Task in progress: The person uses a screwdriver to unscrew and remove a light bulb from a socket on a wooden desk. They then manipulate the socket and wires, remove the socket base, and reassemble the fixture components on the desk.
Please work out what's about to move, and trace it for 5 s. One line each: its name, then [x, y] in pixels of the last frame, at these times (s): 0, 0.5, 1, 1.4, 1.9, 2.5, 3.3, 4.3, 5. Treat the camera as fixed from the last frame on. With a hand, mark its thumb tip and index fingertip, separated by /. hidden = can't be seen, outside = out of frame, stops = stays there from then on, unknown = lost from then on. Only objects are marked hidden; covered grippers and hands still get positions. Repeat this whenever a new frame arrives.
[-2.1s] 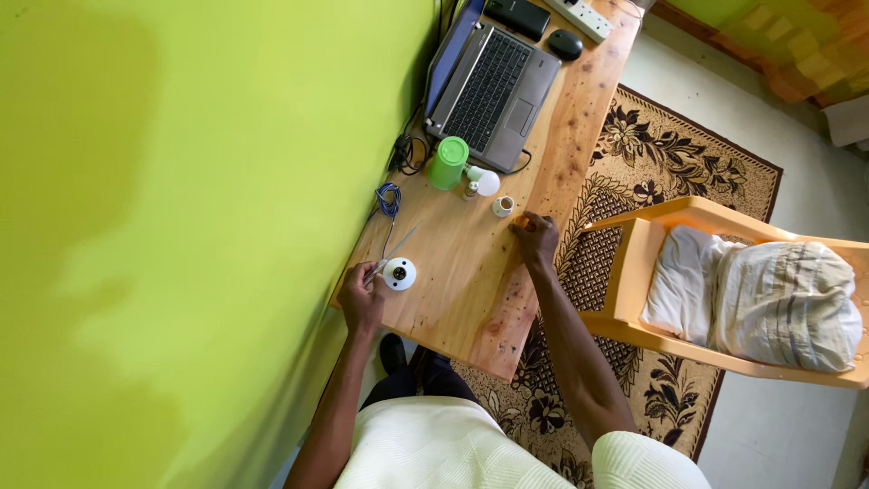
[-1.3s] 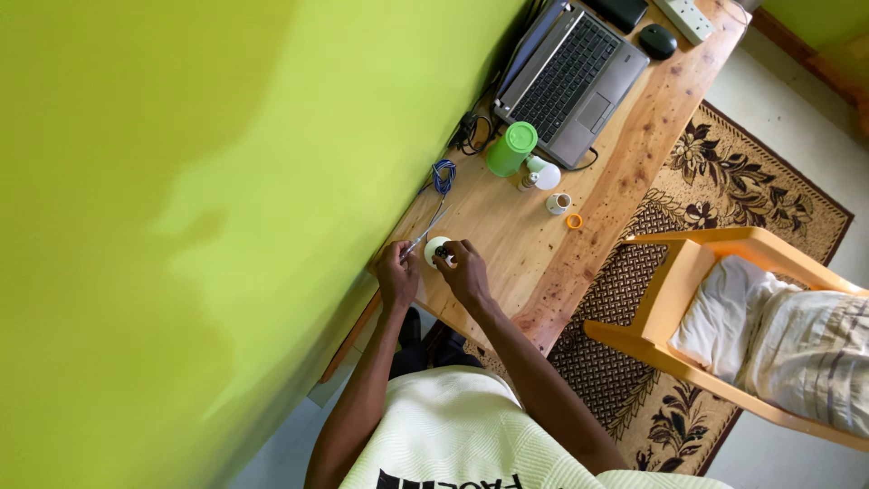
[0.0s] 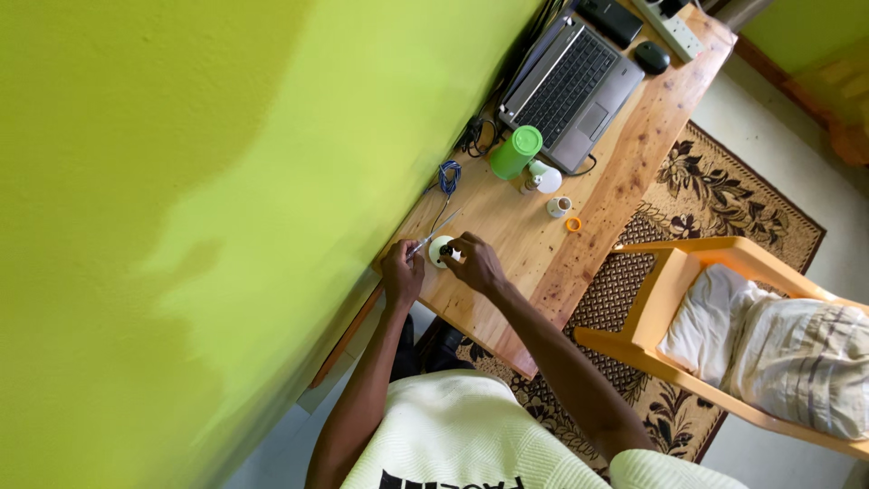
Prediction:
thin screwdriver with clear handle: [428, 239] [429, 240] [429, 239] [425, 239] [426, 251] [433, 249] [435, 243] [447, 282] [469, 278]
left hand: [418, 251]/[416, 244] [419, 252]/[417, 243] [419, 251]/[417, 243] [418, 251]/[416, 242] [425, 258]/[421, 250] [430, 258]/[426, 250] [432, 254]/[431, 239] [414, 266]/[424, 231] [426, 295]/[421, 287]
right hand: [443, 259]/[447, 246] [442, 258]/[447, 245] [443, 256]/[449, 244] [443, 257]/[449, 245] [439, 262]/[459, 251] [437, 256]/[449, 255] [439, 252]/[423, 257] [454, 263]/[444, 257] [464, 268]/[459, 263]

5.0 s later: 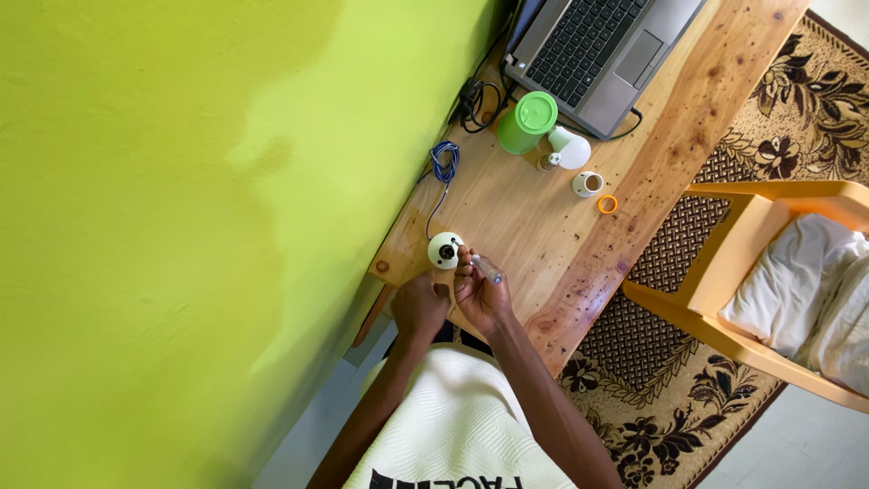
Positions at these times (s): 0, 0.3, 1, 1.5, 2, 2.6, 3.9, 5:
thin screwdriver with clear handle: [482, 266] [453, 264] hidden hidden hidden hidden hidden hidden
left hand: [438, 284]/[433, 275] [442, 263]/[434, 259] [477, 248]/[468, 240] [492, 248]/[473, 240] [475, 241]/[462, 230] [497, 227]/[472, 224] [461, 245]/[459, 246] [480, 251]/[469, 242]
right hand: [476, 256]/[471, 250] [465, 251]/[456, 245] [454, 279]/[468, 261] [469, 243]/[465, 241] [465, 240]/[459, 236] [477, 237]/[479, 226] [537, 231]/[539, 231] [474, 258]/[490, 226]

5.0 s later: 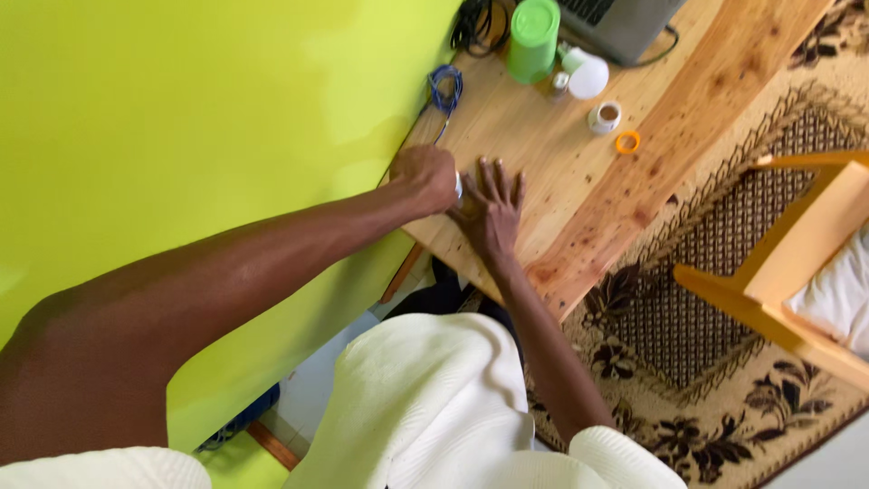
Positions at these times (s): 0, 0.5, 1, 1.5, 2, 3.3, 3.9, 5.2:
left hand: [443, 197]/[433, 187] [436, 196]/[433, 177] [421, 181]/[412, 176] [446, 186]/[432, 174] [419, 190]/[424, 172] [432, 194]/[425, 188] [431, 190]/[425, 167] [445, 187]/[440, 184]

